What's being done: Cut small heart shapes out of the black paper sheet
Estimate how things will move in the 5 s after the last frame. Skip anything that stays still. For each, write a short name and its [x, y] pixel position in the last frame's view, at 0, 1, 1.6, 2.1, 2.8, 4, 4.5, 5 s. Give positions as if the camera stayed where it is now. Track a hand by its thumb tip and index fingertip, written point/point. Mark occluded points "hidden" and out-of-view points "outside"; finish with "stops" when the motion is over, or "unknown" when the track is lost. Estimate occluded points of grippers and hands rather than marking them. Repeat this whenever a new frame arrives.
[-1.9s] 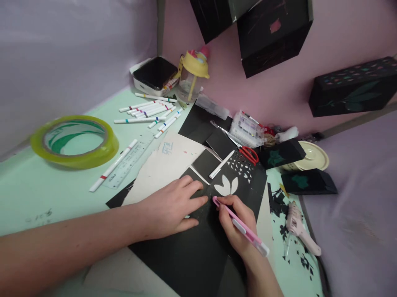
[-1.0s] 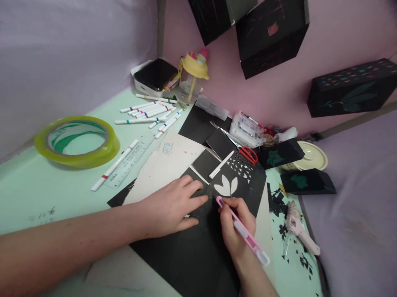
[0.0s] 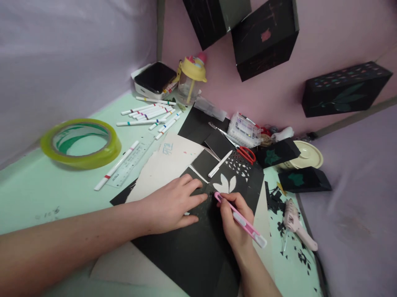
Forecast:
pink craft knife pen: [240, 219] [237, 207] [225, 207] [244, 202] [247, 208] [237, 207] [243, 202] [242, 202]
black paper sheet with cutouts: [201, 224] [201, 224] [201, 224] [201, 224] [203, 218] [198, 211] stops
left hand: [197, 217]/[207, 198] [199, 219]/[209, 200] [200, 217]/[207, 200] [200, 218]/[209, 199] [198, 212]/[207, 196] [187, 187]/[203, 190] [191, 191]/[203, 190] [194, 203]/[204, 190]
right hand: [223, 199]/[219, 200] [225, 193]/[221, 184] [216, 195]/[215, 182] [237, 188]/[240, 179] [232, 198]/[227, 195] [225, 200]/[218, 198] [231, 191]/[224, 190] [226, 193]/[223, 194]

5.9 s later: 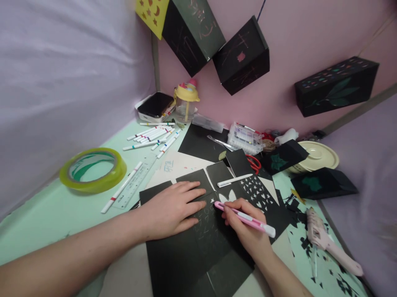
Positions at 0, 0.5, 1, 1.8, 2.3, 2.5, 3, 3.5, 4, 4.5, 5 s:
pink craft knife pen: [244, 218] [244, 216] [245, 217] [246, 217] [247, 216] [244, 215] [245, 217] [255, 219] [248, 220] stops
left hand: [197, 220]/[207, 205] [198, 221]/[207, 206] [198, 220]/[207, 206] [198, 222]/[207, 207] [198, 221]/[207, 207] [200, 219]/[208, 206] [197, 208]/[205, 201] [215, 217]/[220, 190] stops
right hand: [225, 208]/[223, 210] [225, 206]/[224, 213] [226, 207]/[224, 210] [227, 207]/[226, 213] [228, 206]/[227, 214] [228, 207]/[226, 209] [229, 212]/[224, 204] [241, 209]/[233, 207] [234, 212]/[229, 213] [233, 209]/[228, 208] [233, 210]/[228, 210]

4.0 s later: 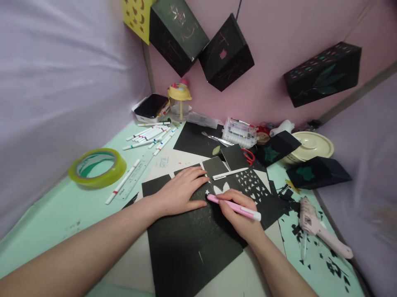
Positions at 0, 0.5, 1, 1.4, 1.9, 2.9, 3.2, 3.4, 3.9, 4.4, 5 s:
pink craft knife pen: [234, 207] [234, 205] [233, 206] [233, 205] [235, 205] [236, 206] [240, 203] [246, 199] [247, 198] [251, 199] [245, 204]
left hand: [206, 205]/[209, 180] [206, 205]/[209, 180] [206, 205]/[210, 180] [206, 205]/[209, 180] [207, 206]/[210, 181] [207, 206]/[209, 181] [207, 205]/[210, 181] [207, 204]/[212, 184] [206, 195]/[200, 202] [202, 186]/[197, 189] [201, 190]/[198, 185]
right hand: [221, 200]/[216, 201] [221, 198]/[216, 198] [220, 199]/[216, 199] [220, 199]/[215, 198] [222, 198]/[218, 201] [221, 198]/[218, 202] [226, 195]/[222, 197] [233, 189]/[230, 187] [234, 189]/[230, 187] [239, 187]/[232, 191] [230, 195]/[227, 193]

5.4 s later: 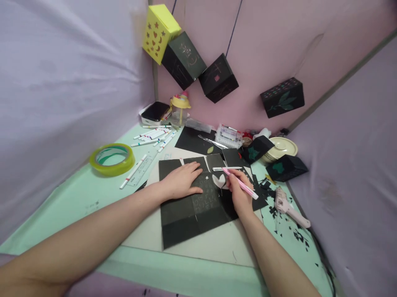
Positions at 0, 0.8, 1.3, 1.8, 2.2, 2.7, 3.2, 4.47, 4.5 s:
pink craft knife pen: [240, 183] [250, 181] [256, 179] [251, 180] [245, 181] stops
right hand: [231, 174]/[227, 171] [238, 174]/[235, 171] [245, 170]/[244, 168] [240, 171]/[238, 171] [235, 174]/[235, 171] [233, 175]/[233, 172] stops

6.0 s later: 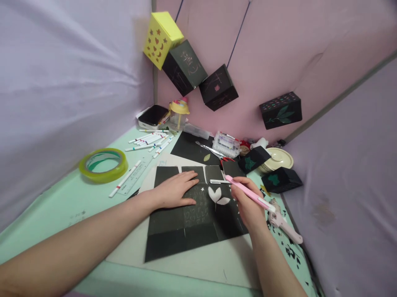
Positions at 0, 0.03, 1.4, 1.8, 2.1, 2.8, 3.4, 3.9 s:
pink craft knife pen: [248, 192] [248, 192] [219, 190] [222, 188] [222, 190] [220, 190] stops

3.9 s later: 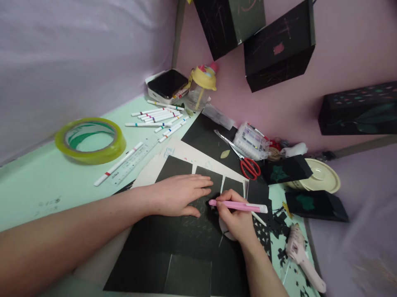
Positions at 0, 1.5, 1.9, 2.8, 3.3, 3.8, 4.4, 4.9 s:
pink craft knife pen: [238, 205] [238, 207] [239, 207] [238, 209] [238, 207] [238, 208] [240, 212] [238, 216]

